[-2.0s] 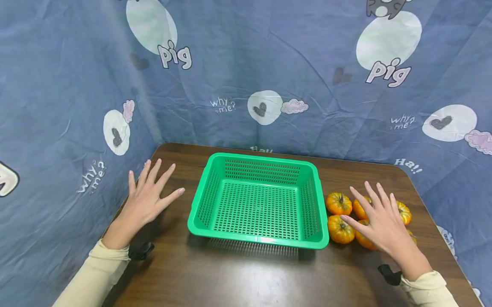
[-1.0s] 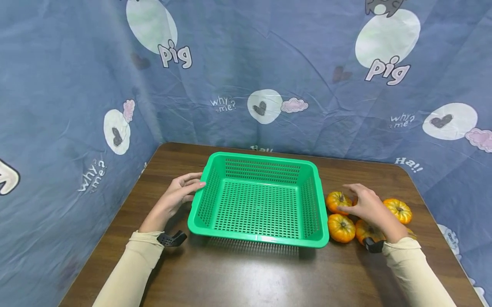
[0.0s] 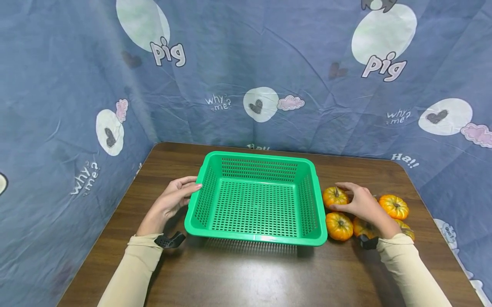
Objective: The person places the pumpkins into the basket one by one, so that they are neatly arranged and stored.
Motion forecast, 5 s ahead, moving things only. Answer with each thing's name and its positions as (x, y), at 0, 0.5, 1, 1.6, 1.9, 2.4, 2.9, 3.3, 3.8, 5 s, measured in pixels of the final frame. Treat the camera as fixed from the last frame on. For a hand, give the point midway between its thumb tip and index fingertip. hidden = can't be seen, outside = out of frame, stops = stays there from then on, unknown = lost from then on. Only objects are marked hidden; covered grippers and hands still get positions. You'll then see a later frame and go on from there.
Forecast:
small orange pumpkin: (335, 198) (334, 190) (332, 178) (307, 172) (291, 171) (265, 174) (248, 178) (238, 185) (233, 185) (232, 186)
right hand: (324, 194) (324, 187) (323, 176) (298, 170) (282, 169) (255, 174) (237, 178) (227, 184) (222, 184) (228, 173)

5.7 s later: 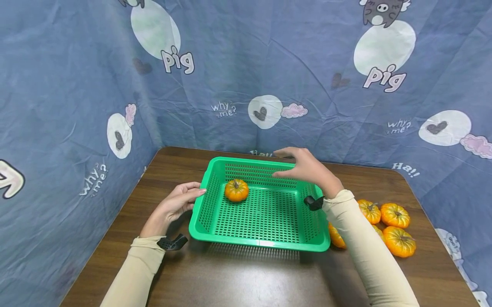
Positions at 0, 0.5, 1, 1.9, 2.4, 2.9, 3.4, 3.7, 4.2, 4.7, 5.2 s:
small orange pumpkin: (367, 211) (367, 211) (367, 211) (367, 210) (367, 211) (364, 207) (356, 199) (348, 194) (334, 188) (321, 183) (304, 183)
right hand: (265, 165) (300, 172) (331, 186) (352, 206) (352, 208) (350, 203) (343, 197) (336, 191) (323, 186) (308, 183) (292, 184)

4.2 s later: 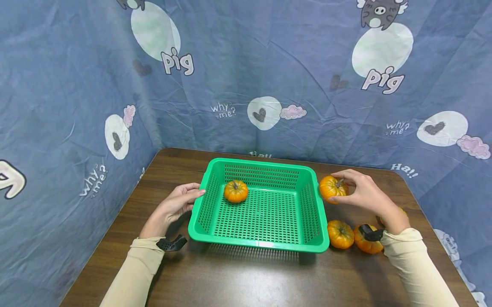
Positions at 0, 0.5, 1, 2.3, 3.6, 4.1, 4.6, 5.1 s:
small orange pumpkin: (333, 188) (320, 184) (303, 184) (273, 189) (261, 193) stops
right hand: (322, 187) (307, 183) (290, 184) (260, 188) (248, 193) (248, 192) (252, 184) (263, 176)

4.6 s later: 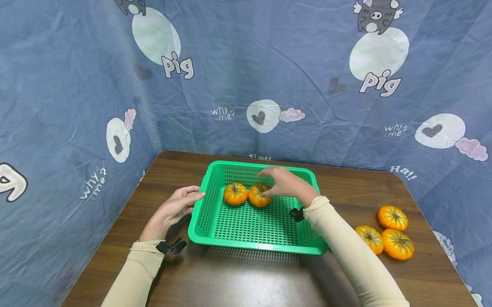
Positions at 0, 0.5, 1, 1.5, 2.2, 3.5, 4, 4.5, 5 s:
small orange pumpkin: (393, 218) (393, 218) (393, 218) (393, 218) (393, 218) (393, 217) (393, 216) (384, 208) (372, 201)
right hand: (251, 186) (263, 178) (288, 177) (309, 184) (339, 195) (379, 212) (378, 211) (367, 203) (355, 197)

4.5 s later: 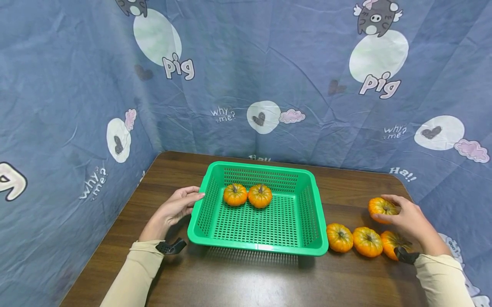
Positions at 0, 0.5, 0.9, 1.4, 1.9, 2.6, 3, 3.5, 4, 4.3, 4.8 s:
small orange pumpkin: (384, 210) (371, 203) (360, 199) (346, 192) (327, 185) (302, 183) (292, 187) (286, 192) (283, 197) stops
right hand: (367, 204) (354, 199) (345, 194) (332, 188) (314, 182) (289, 181) (278, 187) (272, 193) (269, 196) stops

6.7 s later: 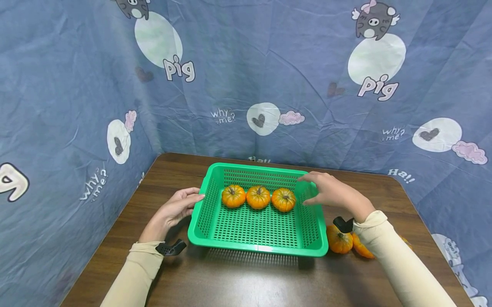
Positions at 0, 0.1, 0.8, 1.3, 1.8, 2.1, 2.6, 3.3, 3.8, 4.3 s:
small orange pumpkin: (339, 239) (339, 239) (339, 239) (339, 239) (339, 239) (339, 239) (339, 239) (339, 236) (342, 229) (342, 217)
right hand: (292, 192) (296, 194) (318, 209) (324, 230) (325, 237) (325, 238) (324, 238) (325, 234) (328, 226) (329, 216)

